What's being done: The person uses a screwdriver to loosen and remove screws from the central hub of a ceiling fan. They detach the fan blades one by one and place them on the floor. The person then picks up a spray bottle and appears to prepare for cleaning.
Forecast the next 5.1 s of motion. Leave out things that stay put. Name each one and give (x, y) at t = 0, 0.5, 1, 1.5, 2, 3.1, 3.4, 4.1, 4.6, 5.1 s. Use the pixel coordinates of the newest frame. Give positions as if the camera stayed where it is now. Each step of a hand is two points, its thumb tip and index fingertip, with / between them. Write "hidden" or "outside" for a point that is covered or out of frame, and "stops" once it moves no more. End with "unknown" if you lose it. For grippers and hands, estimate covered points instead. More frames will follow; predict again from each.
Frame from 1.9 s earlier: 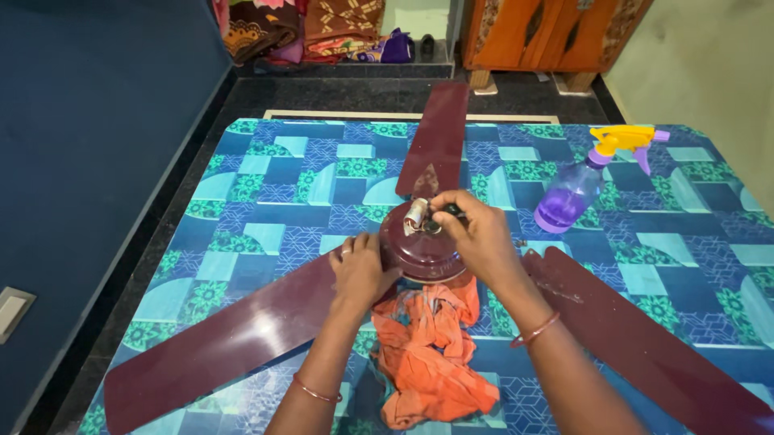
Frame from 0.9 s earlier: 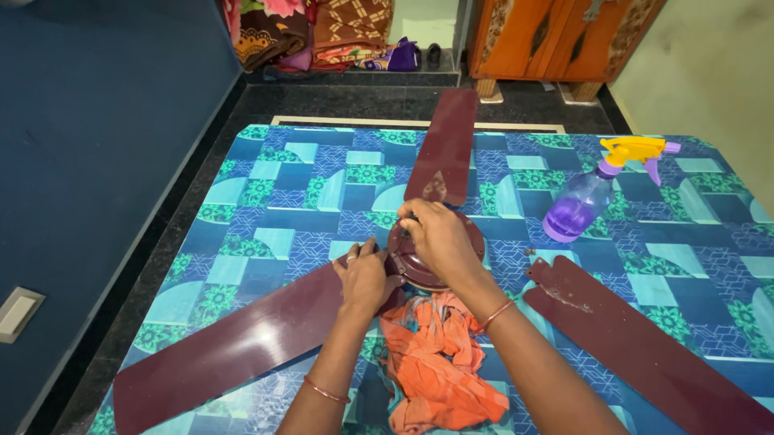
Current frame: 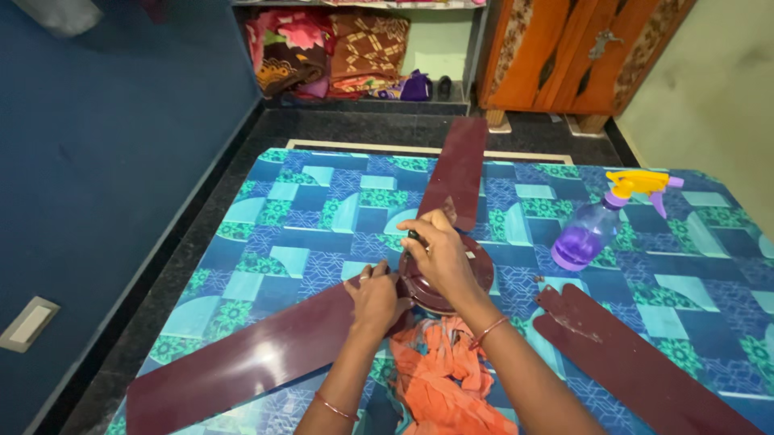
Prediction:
dark-handled screwdriver: (411, 239) (402, 242) (399, 238) (411, 231) (446, 241) (471, 307) (470, 302) (470, 298) (468, 298) hidden
maroon fan blade: (254, 360) (254, 360) (254, 360) (254, 360) (254, 360) (268, 375) (273, 373) (271, 372) (267, 376) (259, 382)
left hand: (409, 306)/(399, 279) (410, 306)/(400, 277) (408, 307)/(396, 279) (409, 308)/(399, 277) (411, 310)/(401, 279) (413, 299)/(395, 284) (415, 300)/(394, 287) (420, 313)/(398, 275) (389, 354)/(375, 267) (392, 353)/(372, 267)
right hand: (402, 241)/(399, 224) (394, 243)/(396, 228) (392, 240)/(389, 227) (412, 232)/(405, 214) (446, 208)/(437, 210) (406, 281)/(405, 269) (405, 279)/(410, 276) (404, 275)/(409, 274) (398, 277)/(408, 269) (407, 270)/(399, 269)

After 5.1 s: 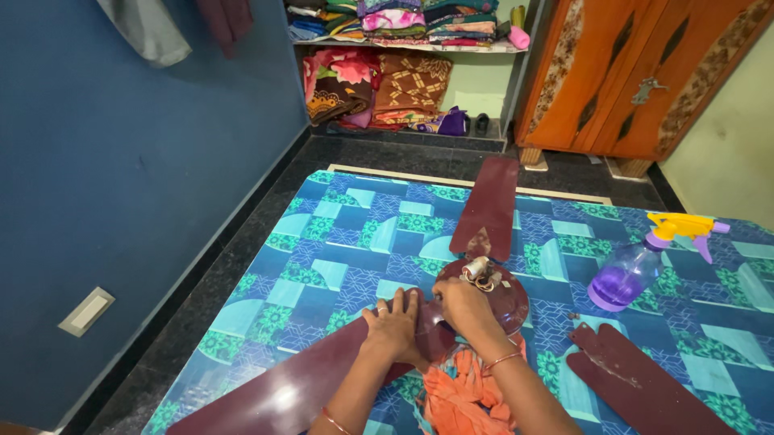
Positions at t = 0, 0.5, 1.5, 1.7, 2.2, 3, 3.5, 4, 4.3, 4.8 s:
dark-handled screwdriver: hidden hidden hidden hidden (541, 379) (541, 382) (543, 386) (568, 379) (582, 375) (583, 374)
maroon fan blade: (300, 387) (290, 382) (292, 373) (292, 371) (297, 366) (295, 365) (300, 361) (289, 364) (281, 368) (277, 372)
maroon fan blade: (489, 208) (489, 208) (491, 209) (493, 207) (499, 204) (506, 201) (496, 203) (458, 201) (412, 216) (381, 230)
left hand: (424, 377)/(410, 289) (404, 363)/(390, 282) (394, 290)/(383, 268) (388, 273)/(390, 269) (397, 273)/(393, 270) (398, 269)/(395, 265) (418, 296)/(416, 284) (418, 316)/(420, 304) (420, 325)/(424, 311) (421, 325)/(422, 312)
right hand: (444, 295)/(436, 293) (463, 269)/(465, 269) (479, 297)/(502, 274) (471, 322)/(484, 315) (468, 321)/(484, 310) (465, 323)/(482, 311) (466, 323)/(483, 309) (482, 325)/(495, 317) (502, 329)/(511, 319) (516, 320)/(516, 311)

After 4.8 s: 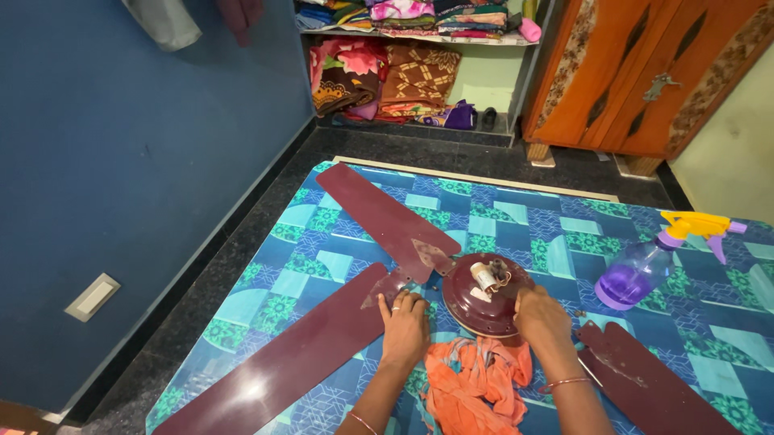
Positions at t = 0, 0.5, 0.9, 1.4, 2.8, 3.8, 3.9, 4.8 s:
dark-handled screwdriver: (587, 370) (584, 367) (544, 325) (564, 324) hidden hidden hidden (454, 250)
maroon fan blade: (281, 361) (281, 361) (281, 361) (281, 361) (304, 357) (314, 352) stops
maroon fan blade: (386, 222) (385, 222) (382, 223) (382, 222) (370, 224) (356, 236) stops
left hand: (424, 317)/(425, 305) (423, 316)/(425, 305) (422, 318)/(423, 300) (422, 317)/(419, 290) (416, 316)/(402, 290) (432, 318)/(417, 281) stops
right hand: (520, 315)/(521, 306) (502, 305)/(507, 303) (473, 273)/(478, 267) (500, 278)/(489, 275) (440, 271)/(446, 247) (442, 273)/(438, 251) (444, 245)/(436, 227) (456, 228)/(448, 226)

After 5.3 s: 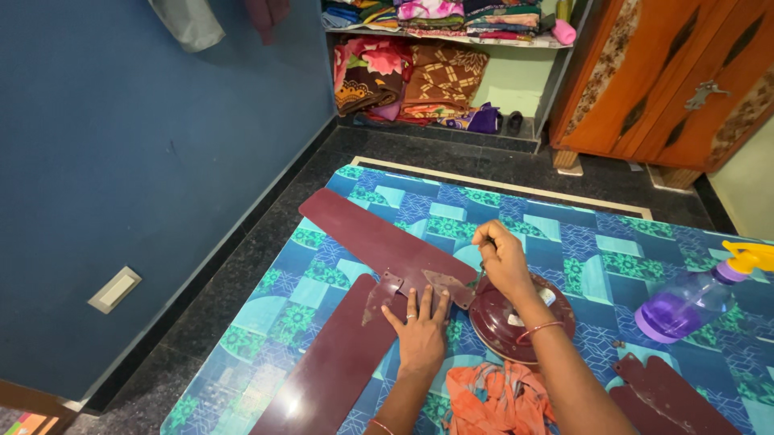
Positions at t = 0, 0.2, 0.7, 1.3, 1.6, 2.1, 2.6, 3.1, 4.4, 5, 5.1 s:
dark-handled screwdriver: (481, 271) (482, 271) (483, 265) (478, 255) (486, 261) (480, 260) stops

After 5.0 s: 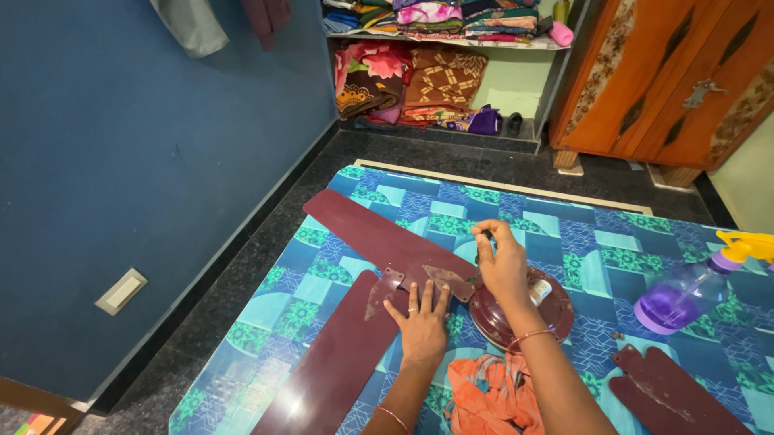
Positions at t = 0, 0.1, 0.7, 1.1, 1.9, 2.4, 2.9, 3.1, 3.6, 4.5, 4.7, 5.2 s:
dark-handled screwdriver: (479, 256) (478, 257) (484, 257) (488, 254) (485, 252) (483, 253) (483, 250) (482, 259) (479, 281) (488, 286) (501, 299) (508, 322)
left hand: (440, 316)/(445, 285) (441, 316)/(445, 285) (442, 315)/(444, 285) (442, 315)/(445, 285) (439, 317)/(445, 285) (441, 316)/(445, 285) (442, 315)/(446, 285) (447, 314)/(448, 286) (449, 314)/(449, 288) (417, 319)/(406, 281) (410, 327)/(413, 299) (409, 332)/(411, 309)
right hand: (478, 235)/(480, 226) (477, 234)/(478, 228) (487, 236)/(487, 232) (496, 236)/(492, 225) (494, 239)/(487, 229) (490, 237)/(483, 229) (472, 248)/(473, 248) (473, 273)/(476, 273) (477, 286)/(478, 282) (427, 292)/(430, 288) (448, 300)/(445, 296) (458, 315)/(456, 317)

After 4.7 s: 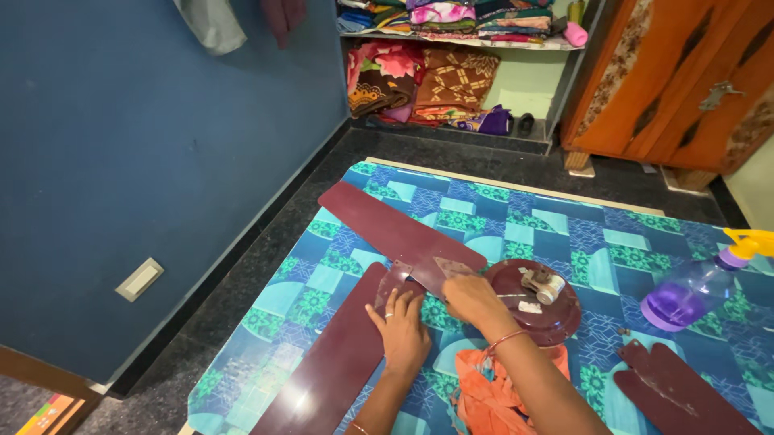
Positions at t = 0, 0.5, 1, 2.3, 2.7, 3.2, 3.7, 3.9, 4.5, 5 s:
dark-handled screwdriver: (508, 297) (514, 320) (541, 370) (527, 369) (529, 370) (527, 370) (527, 368) (528, 370) (553, 366) (577, 361)
maroon fan blade: (398, 234) (397, 238) (397, 238) (412, 230) (410, 234) (395, 246) (383, 255) (385, 254) stops
left hand: (417, 323)/(421, 296) (417, 329)/(419, 306) (427, 311)/(425, 291) (434, 283)/(432, 277) (427, 286)/(428, 276) (369, 297)/(377, 284) (349, 308)/(357, 305) (368, 303)/(354, 291) (474, 327)/(479, 308) (532, 370)/(541, 360)
right hand: (455, 298)/(453, 294) (465, 313)/(463, 314) (484, 355)/(484, 350) (474, 356)/(477, 358) (474, 355)/(477, 357) (472, 349)/(477, 350) (471, 347)/(475, 348) (472, 348)/(475, 347) (495, 361)/(482, 338) (547, 398)/(543, 379)

